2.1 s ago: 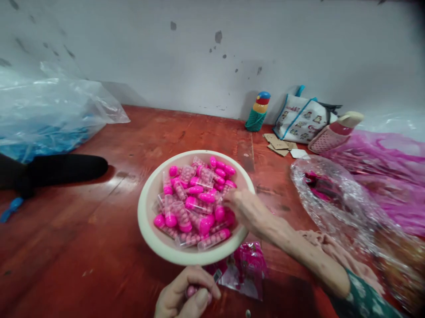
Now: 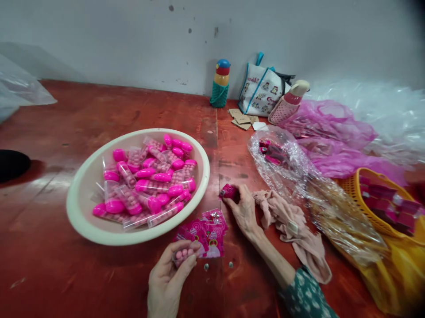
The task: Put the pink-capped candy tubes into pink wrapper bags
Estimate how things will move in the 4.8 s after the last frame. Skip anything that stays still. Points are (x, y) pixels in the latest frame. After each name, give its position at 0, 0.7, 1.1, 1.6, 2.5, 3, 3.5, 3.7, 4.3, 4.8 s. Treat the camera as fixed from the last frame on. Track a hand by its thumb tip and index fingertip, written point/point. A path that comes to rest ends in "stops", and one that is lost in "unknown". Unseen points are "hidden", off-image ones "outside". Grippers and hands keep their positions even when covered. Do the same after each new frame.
clear tube of pink candies: (185, 255) (199, 234) (196, 233) (202, 236) (202, 235) (202, 233) (205, 234) (209, 235) (208, 235) (206, 230)
pink printed wrapper sleeve: (228, 192) (220, 220) (219, 229) (221, 233) (222, 234) (223, 234) (224, 230) stops
left hand: (196, 254)/(191, 246) (214, 232)/(208, 223) (214, 231)/(208, 228) (217, 234)/(213, 233) (216, 235)/(212, 234) (216, 232)/(210, 231) (221, 238)/(214, 232) (223, 241)/(217, 234) (223, 240)/(217, 234) (210, 223)/(213, 219)
right hand: (229, 197)/(229, 189) (228, 224)/(227, 223) (232, 227)/(223, 234) (229, 228)/(229, 238) (230, 233)/(233, 242) (229, 243)/(228, 246) (232, 229)/(235, 238) (235, 228)/(239, 238) (235, 226)/(236, 238) (238, 225)/(237, 235)

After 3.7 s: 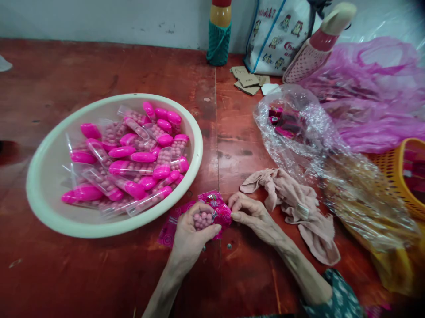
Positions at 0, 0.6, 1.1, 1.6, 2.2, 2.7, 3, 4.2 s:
clear tube of pink candies: (203, 219) (202, 220) (199, 216) (202, 220) (174, 142) (182, 143) (185, 144) (187, 147)
pink printed wrapper sleeve: (222, 216) (221, 216) (219, 215) (234, 208) (229, 200) (229, 201) (229, 201) (232, 209)
left hand: (219, 226)/(212, 219) (218, 225)/(212, 218) (203, 208)/(207, 203) (206, 215)/(214, 217) (177, 135)/(177, 128) unknown
right hand: (232, 214)/(236, 224) (232, 212)/(233, 225) (235, 211)/(234, 222) (264, 204)/(256, 212) (241, 195)/(237, 201) (240, 199)/(237, 204) (238, 201)/(238, 207) (249, 212)/(248, 224)

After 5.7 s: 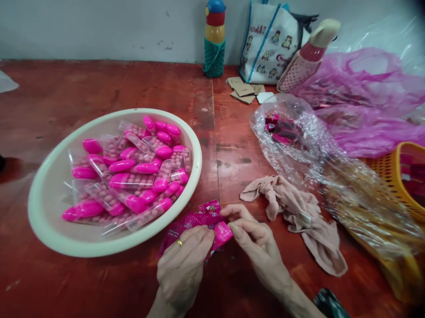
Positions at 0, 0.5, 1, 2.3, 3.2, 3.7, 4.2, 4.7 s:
clear tube of pink candies: (187, 160) (187, 160) (187, 160) (176, 151) (185, 253) (182, 272) (180, 272) (184, 267)
pink plastic cap: (223, 232) (231, 233) (255, 221) (237, 217) (226, 262) (248, 257) (185, 275) (199, 255)
pink printed wrapper sleeve: (218, 238) (225, 242) (216, 208) (207, 200) stops
left hand: (202, 241)/(217, 237) (205, 249)/(221, 242) (221, 233)/(219, 205) (182, 157)/(190, 154) (196, 253)/(203, 240) (188, 270)/(198, 258) (188, 273)/(196, 269) (196, 263)/(206, 258)
right hand: (231, 227)/(224, 242) (248, 219)/(244, 231) (263, 205)/(253, 207) (229, 215)/(227, 222) (207, 261)/(206, 238) (227, 260)/(224, 233) (182, 269)/(164, 265) (202, 247)/(182, 243)

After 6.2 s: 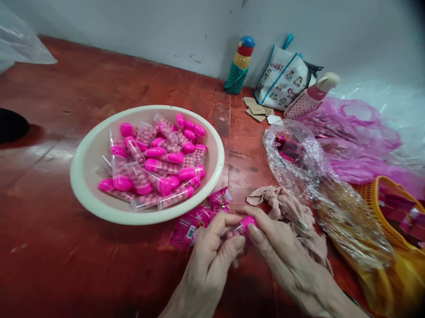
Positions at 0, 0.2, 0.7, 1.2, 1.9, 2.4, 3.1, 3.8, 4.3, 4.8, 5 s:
clear tube of pink candies: (238, 236) (240, 239) (238, 236) (234, 252) (227, 240) (225, 228) (228, 227) (234, 264) (239, 275) (264, 235) (264, 224)
pink plastic cap: (248, 225) (252, 233) (243, 222) (237, 236) (233, 228) (225, 215) (214, 210) (217, 254) (225, 263) (256, 221) (255, 213)
left hand: (242, 234)/(248, 226) (245, 244)/(254, 232) (236, 227)/(239, 212) (231, 243)/(232, 218) (228, 235)/(232, 217) (225, 219)/(227, 206) (221, 213)/(222, 196) (226, 211)/(254, 231) (242, 220)/(260, 230) (232, 207)/(233, 189) (227, 199)/(232, 188)
right hand: (255, 236)/(241, 210) (257, 240)/(240, 217) (229, 253)/(238, 207) (223, 267)/(232, 242) (222, 251)/(230, 239) (216, 237)/(225, 224) (230, 238)/(238, 207) (229, 286)/(225, 242) (228, 288)/(227, 245) (266, 235)/(257, 237) (267, 221)/(263, 219)

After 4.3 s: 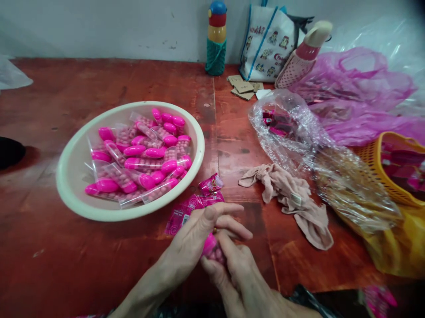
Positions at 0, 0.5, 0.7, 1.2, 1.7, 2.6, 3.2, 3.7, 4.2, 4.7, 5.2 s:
clear tube of pink candies: (216, 254) (251, 213) (253, 204) hidden hidden hidden (258, 201) stops
pink plastic cap: (209, 245) (246, 202) (246, 194) (249, 193) stops
pink printed wrapper sleeve: (211, 184) (217, 183) (214, 179) (230, 190) (219, 203) (215, 222) (202, 226) (204, 228) (203, 229) (200, 230) (208, 216)
left hand: (214, 202)/(241, 210) (221, 192)/(220, 175) (215, 185)/(218, 173) (229, 198)/(232, 180) (215, 205)/(216, 197) (210, 217)/(213, 208) (197, 226)/(200, 222) (200, 224)/(203, 221) (199, 229)/(201, 229) (200, 226)/(200, 227) (190, 221)/(195, 218)
right hand: (212, 266)/(210, 228) (254, 213)/(247, 217) (256, 200)/(254, 199) (237, 189)/(233, 187) (234, 199)/(234, 206) (231, 211)/(228, 202) (266, 200)/(257, 201) (226, 216)/(226, 229) (225, 216)/(207, 212) (208, 228)/(211, 234) (217, 217)/(223, 223)

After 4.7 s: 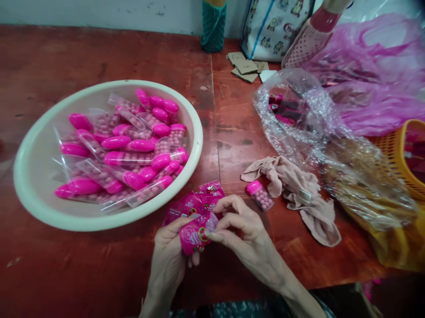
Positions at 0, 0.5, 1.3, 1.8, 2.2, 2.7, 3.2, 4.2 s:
clear tube of pink candies: (263, 199) (263, 199) (263, 199) (262, 198) (261, 198) (257, 212) (245, 220) (240, 234)
pink plastic cap: (254, 187) (254, 187) (254, 187) (254, 187) (253, 187) (247, 201) (231, 212) (230, 219)
pink printed wrapper sleeve: (199, 233) (208, 218) (205, 220) (206, 225) (203, 217) (212, 211) (214, 215) (216, 212)
left hand: (199, 229)/(199, 229) (187, 226)/(193, 221) (193, 218)/(196, 217) (190, 222)/(196, 235) (192, 217)/(194, 224) (202, 213)/(206, 218) (203, 211)/(205, 206) (227, 215)/(233, 208)
right hand: (209, 236)/(212, 243) (220, 222)/(226, 230) (228, 218)/(226, 208) (262, 208)/(246, 201) (256, 198)/(262, 184) (246, 214)/(252, 201) (234, 226)/(236, 210) (228, 237)/(230, 232)

